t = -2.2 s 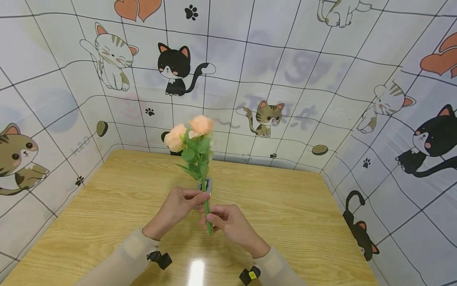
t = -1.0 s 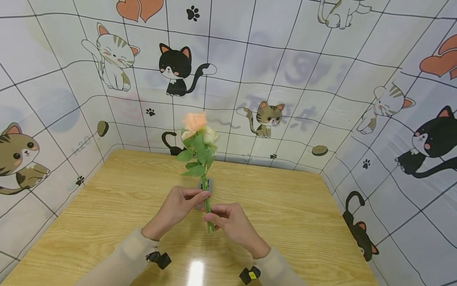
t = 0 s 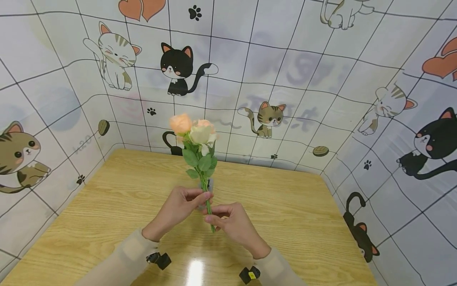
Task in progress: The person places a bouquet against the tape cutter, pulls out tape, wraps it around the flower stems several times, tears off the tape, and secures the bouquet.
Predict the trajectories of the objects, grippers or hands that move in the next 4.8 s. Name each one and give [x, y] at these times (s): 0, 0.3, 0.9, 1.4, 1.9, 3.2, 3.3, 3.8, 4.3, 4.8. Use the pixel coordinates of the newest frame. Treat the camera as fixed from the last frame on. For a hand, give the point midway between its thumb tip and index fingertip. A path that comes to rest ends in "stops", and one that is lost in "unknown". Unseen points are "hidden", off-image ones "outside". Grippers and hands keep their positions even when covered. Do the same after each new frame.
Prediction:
bouquet of peach and white roses: [201, 162] [200, 162] [202, 163] [199, 162] [200, 163] [232, 167] [237, 169] [262, 172] [281, 175] [292, 179]
left hand: [215, 196] [214, 199] [215, 199] [215, 200] [216, 199] [192, 200] [190, 200] [177, 200] [167, 195] [164, 195]
right hand: [206, 215] [206, 216] [207, 217] [208, 218] [208, 221] [238, 219] [243, 219] [270, 219] [288, 220] [299, 220]

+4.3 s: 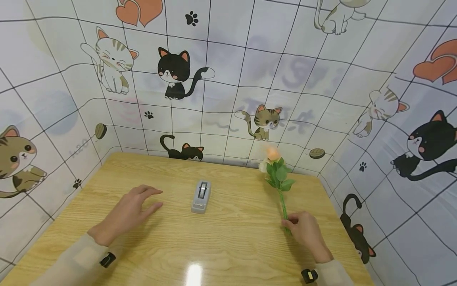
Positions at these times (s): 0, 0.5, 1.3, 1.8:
bouquet of peach and white roses: [278, 177] [289, 181] [288, 183] [286, 184]
right hand: [285, 222] [296, 222] [298, 220] [299, 215]

